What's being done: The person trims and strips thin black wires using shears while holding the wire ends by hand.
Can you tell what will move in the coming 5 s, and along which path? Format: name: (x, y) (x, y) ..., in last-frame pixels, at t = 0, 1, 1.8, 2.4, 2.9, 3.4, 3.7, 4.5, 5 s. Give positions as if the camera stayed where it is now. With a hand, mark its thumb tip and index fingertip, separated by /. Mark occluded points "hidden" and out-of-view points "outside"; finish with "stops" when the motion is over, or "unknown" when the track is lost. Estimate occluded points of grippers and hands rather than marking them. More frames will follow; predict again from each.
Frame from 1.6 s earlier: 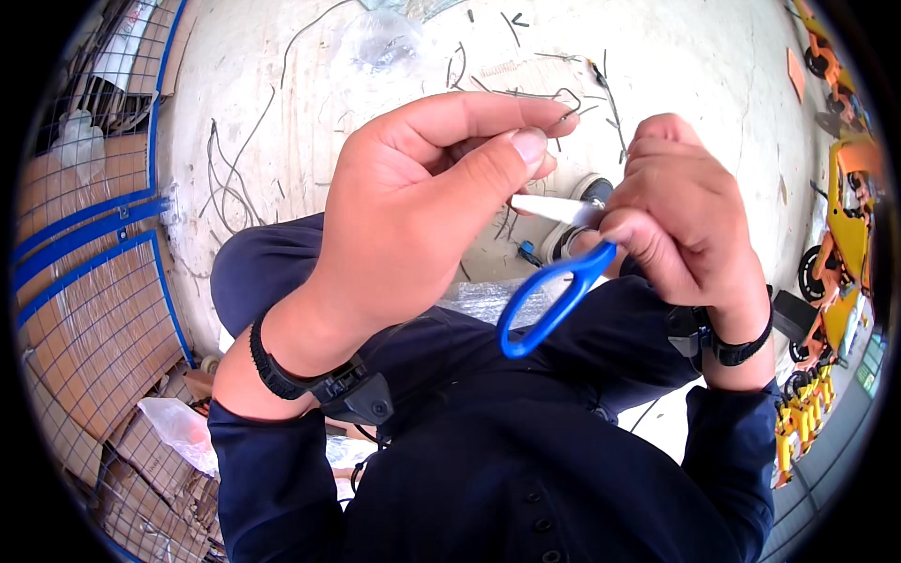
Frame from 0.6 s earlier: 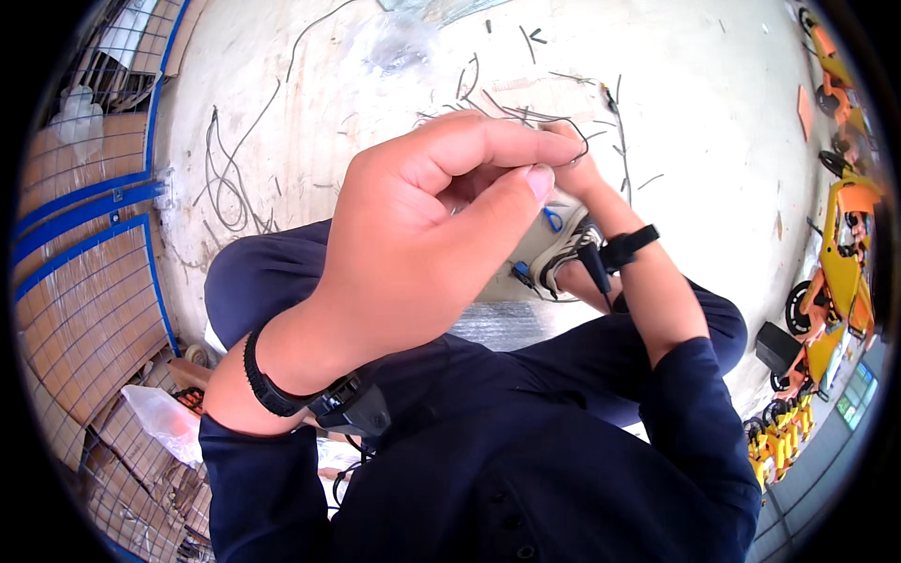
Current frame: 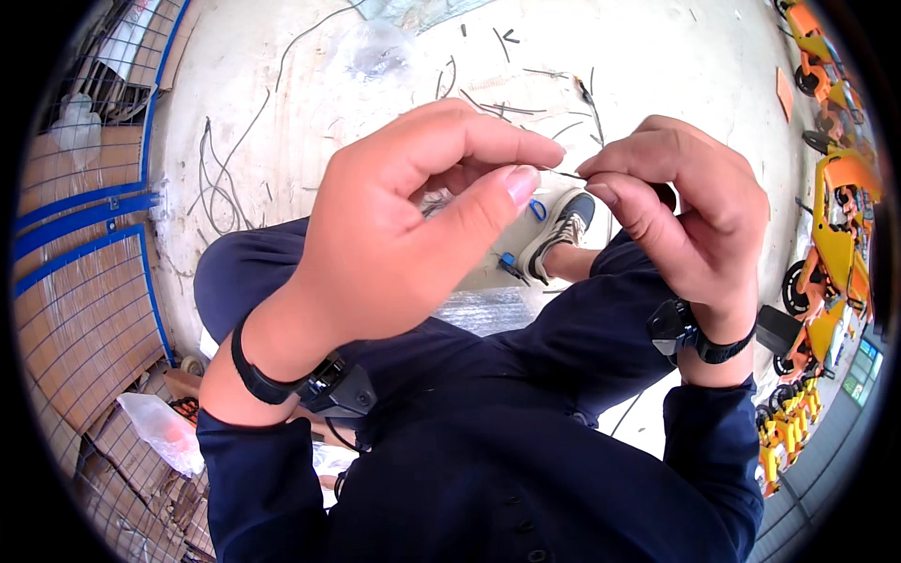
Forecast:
thin black wire: (563, 175) (573, 196) (580, 172) (548, 159) (532, 154) (546, 150) (542, 149) (544, 159) (546, 165)
left hand: (522, 190)/(548, 159) (540, 209)/(554, 212) (549, 185)/(564, 174) (523, 183)/(533, 159) (510, 180)/(515, 163) (521, 169)/(526, 151) (516, 169)/(528, 146) (518, 170)/(530, 147) (515, 176)/(532, 153)
right hand: (604, 192)/(604, 174) (594, 194)/(600, 169) (611, 171)/(613, 132) (575, 165)/(567, 136) (543, 164)/(554, 149) (562, 165)/(558, 144) (559, 158)/(557, 142) (564, 158)/(552, 145) (558, 164)/(551, 155)

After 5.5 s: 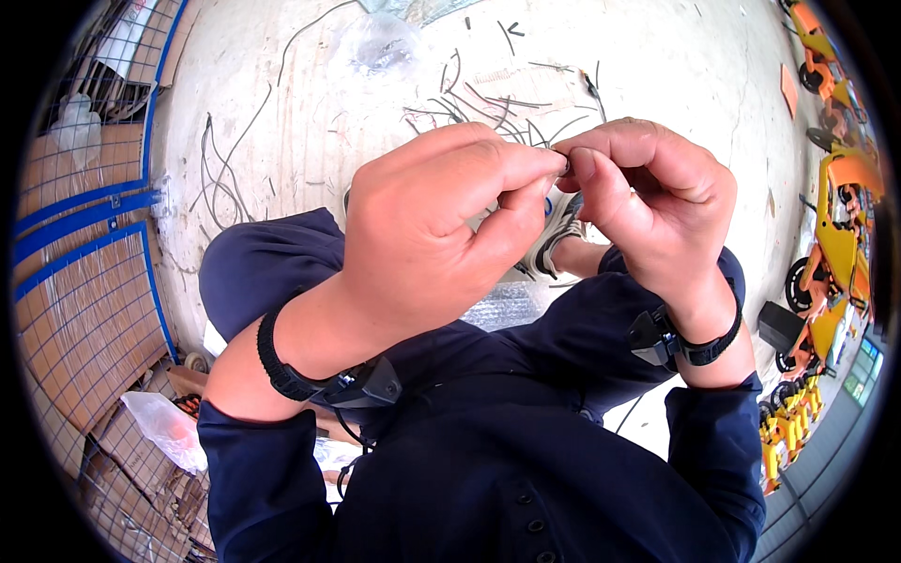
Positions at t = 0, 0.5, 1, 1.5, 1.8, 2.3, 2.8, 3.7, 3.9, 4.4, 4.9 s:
thin black wire: (567, 166) (564, 166) (561, 152) (550, 148) (547, 149) (558, 144) (550, 137) (544, 123) (545, 133) (543, 142) (550, 127)
left hand: (531, 184)/(553, 159) (534, 179)/(552, 155) (530, 168)/(536, 150) (530, 163)/(538, 145) (528, 167)/(536, 152) (533, 151)/(546, 150) (528, 157)/(537, 139) (518, 147)/(527, 145) stops
right hand: (574, 163)/(571, 154) (571, 167)/(568, 155) (574, 164)/(571, 142) (564, 157)/(567, 131) (571, 153)/(567, 131) (571, 154)/(573, 133) (565, 147)/(566, 124) (584, 127)/(588, 111) (567, 151)/(566, 135) (553, 153)/(563, 145) (578, 140)/(585, 135)

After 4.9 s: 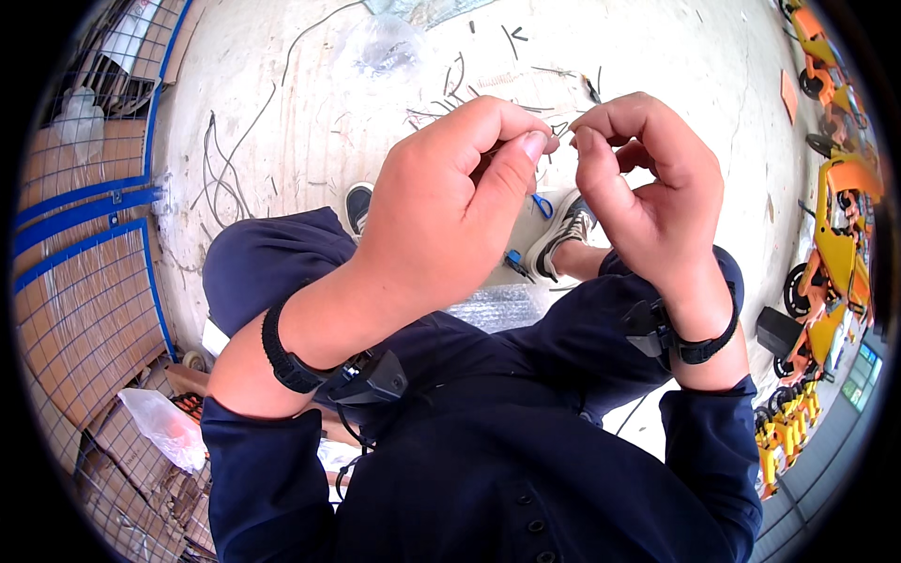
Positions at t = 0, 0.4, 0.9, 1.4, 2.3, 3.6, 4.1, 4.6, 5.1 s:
thin black wire: (556, 129) (550, 144) (548, 146) (553, 125) (587, 77) (497, 65) (474, 53) (504, 60) (504, 71)
left hand: (529, 149)/(535, 147) (530, 148)/(532, 148) (528, 152)/(526, 158) (528, 150)/(530, 147) (539, 173)/(586, 106) (496, 90)/(536, 102) (477, 77)/(525, 89) (528, 118)/(544, 110) (547, 139)/(545, 116)
right hand: (583, 142)/(590, 137) (576, 154)/(569, 137) (564, 159)/(572, 149) (601, 124)/(610, 128) (599, 140)/(590, 147) (565, 186)/(538, 186) (591, 171)/(536, 204) (567, 195)/(538, 210) (564, 209)/(533, 220)

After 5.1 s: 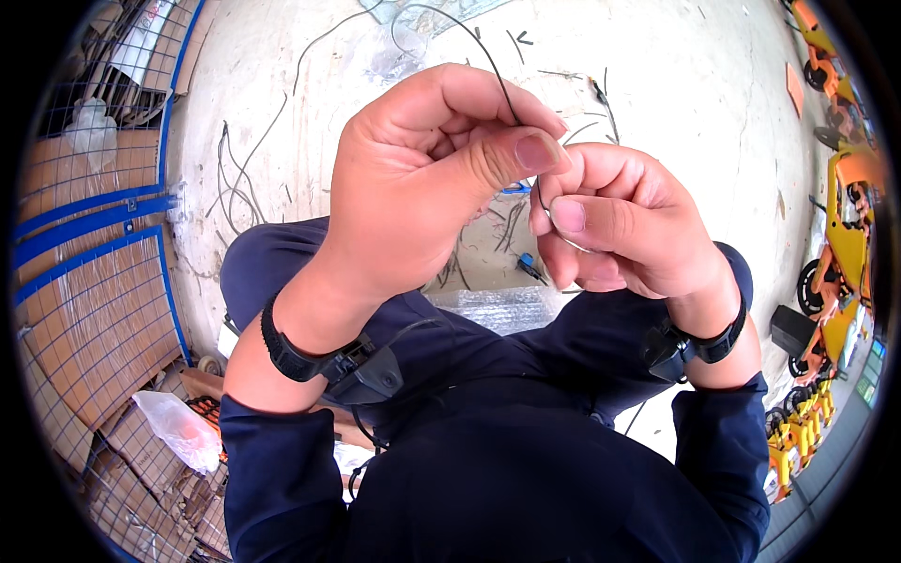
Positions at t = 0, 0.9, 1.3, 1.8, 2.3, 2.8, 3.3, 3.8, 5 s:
thin black wire: (498, 77) (551, 138) (549, 145) (546, 154) (547, 149) (547, 161) (550, 160) (562, 163) (559, 163)
left hand: (540, 139)/(539, 118) (524, 159)/(529, 146) (509, 170)/(523, 159) (494, 144)/(502, 138) (516, 161)/(530, 155) (509, 172)/(519, 169) (519, 164)/(528, 163) (530, 166)/(538, 163) (542, 174)/(532, 171)
right hand: (562, 206)/(533, 218) (565, 175)/(564, 159) (560, 184)/(562, 173) (573, 177)/(562, 174) (573, 180)/(567, 168) (572, 184)/(562, 180) (575, 177)/(565, 169) (579, 178)/(569, 177) (578, 176)/(571, 179)

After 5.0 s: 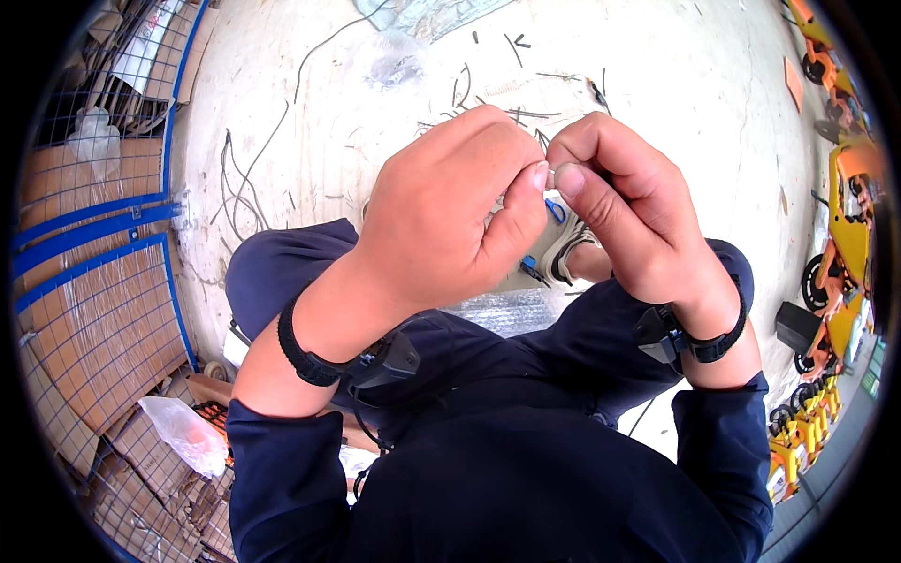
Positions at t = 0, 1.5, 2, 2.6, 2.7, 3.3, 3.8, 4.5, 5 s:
thin black wire: (549, 166) (552, 167) (549, 164) (574, 167) (577, 162) (565, 193) (549, 192) (556, 187) (547, 154)
left hand: (532, 177)/(522, 174) (529, 167)/(534, 167) (519, 172)/(521, 174) (543, 171)/(550, 144) (531, 172)/(536, 154) (532, 183)/(536, 172) (528, 175)/(533, 162) (525, 172)/(535, 158) (522, 136)/(521, 128)
right hand: (568, 178)/(561, 181) (573, 174)/(566, 171) (569, 175)/(563, 173) (605, 172)/(587, 182) (603, 168)/(586, 178) (579, 198)/(558, 202) (562, 206)/(544, 199) (573, 192)/(550, 196) (565, 176)/(549, 170)

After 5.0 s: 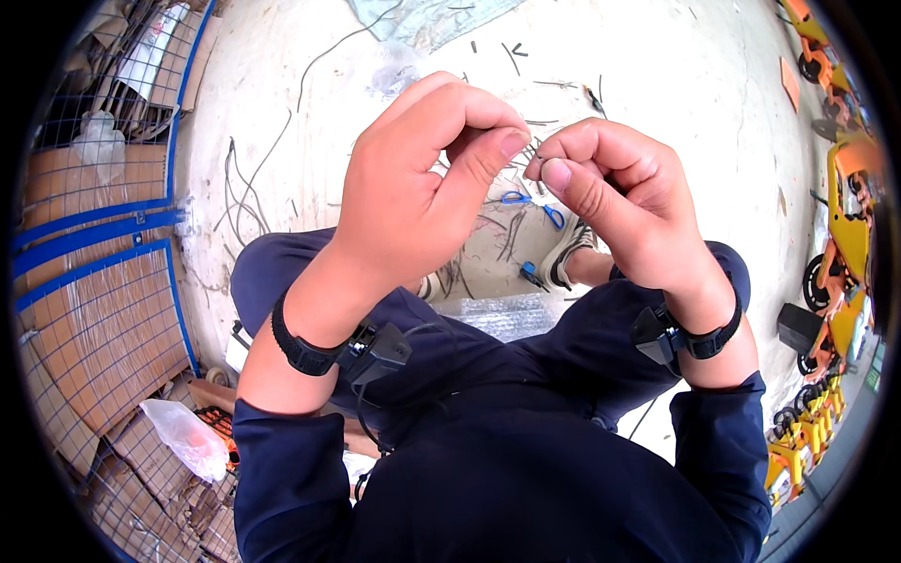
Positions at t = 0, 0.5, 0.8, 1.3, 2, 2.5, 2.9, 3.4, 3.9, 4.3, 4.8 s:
thin black wire: (535, 155) (531, 136) (533, 133) (534, 138) (538, 137) (541, 140) (537, 138) (529, 153) (534, 168) (547, 138) (538, 138)
left hand: (511, 139)/(510, 131) (508, 154)/(518, 142) (506, 153)/(518, 145) (512, 162)/(516, 153) (495, 156)/(509, 151) (514, 155)/(513, 140) (526, 162)/(516, 144) (522, 155)/(522, 164) (518, 159)/(528, 176) (535, 156)/(531, 145) (526, 155)/(517, 154)
right hand: (553, 175)/(538, 170) (553, 170)/(549, 159) (548, 171)/(545, 158) (553, 175)/(551, 171) (553, 170)/(548, 170) (560, 170)/(547, 169) (557, 171)/(549, 170) (551, 181)/(539, 179) (560, 186)/(536, 190) (566, 167)/(551, 170) (555, 173)/(549, 168)

